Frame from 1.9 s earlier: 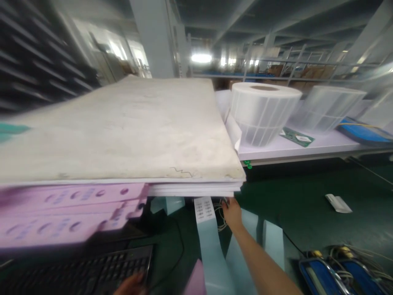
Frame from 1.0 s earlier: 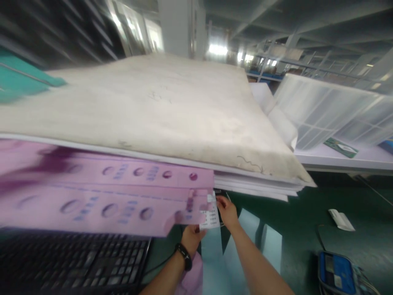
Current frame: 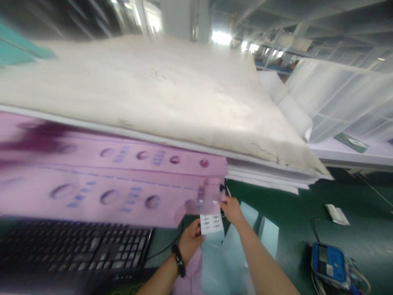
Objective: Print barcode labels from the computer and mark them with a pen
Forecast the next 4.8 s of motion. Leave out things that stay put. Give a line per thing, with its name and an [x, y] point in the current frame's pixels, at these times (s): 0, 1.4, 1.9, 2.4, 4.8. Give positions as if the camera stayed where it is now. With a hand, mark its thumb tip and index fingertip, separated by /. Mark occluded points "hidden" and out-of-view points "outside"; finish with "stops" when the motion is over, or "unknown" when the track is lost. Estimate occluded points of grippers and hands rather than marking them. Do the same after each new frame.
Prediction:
white barcode label sheet: [211, 220] [234, 284] outside outside hidden
left hand: [211, 236]/[210, 219] [197, 264]/[194, 251] outside outside unknown
right hand: [217, 199]/[217, 198] [265, 267]/[256, 253] outside/[210, 292] outside unknown

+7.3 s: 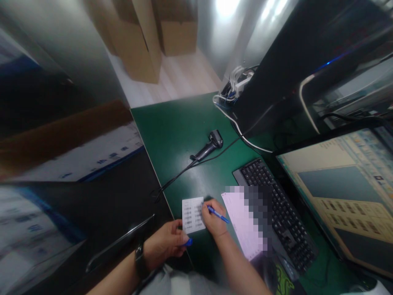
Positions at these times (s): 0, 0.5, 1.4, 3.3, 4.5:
white barcode label sheet: [193, 215] [193, 215] [191, 213] outside hidden
blue pen: [217, 214] [218, 214] [248, 256] outside hidden
blue pen cap: [189, 243] [190, 243] [198, 260] outside hidden
left hand: [190, 237]/[191, 227] [191, 237]/[192, 227] [199, 260]/[195, 223] unknown
right hand: [206, 206]/[204, 208] [206, 207]/[204, 209] [227, 249]/[225, 250] unknown

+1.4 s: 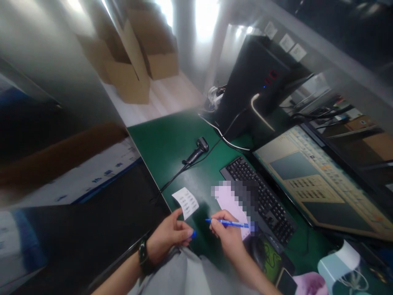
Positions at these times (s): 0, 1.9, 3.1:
white barcode label sheet: [185, 202] [106, 243] outside
blue pen: [228, 223] outside hidden
blue pen cap: [193, 234] outside hidden
left hand: [193, 231]/[190, 211] outside/[112, 256] outside

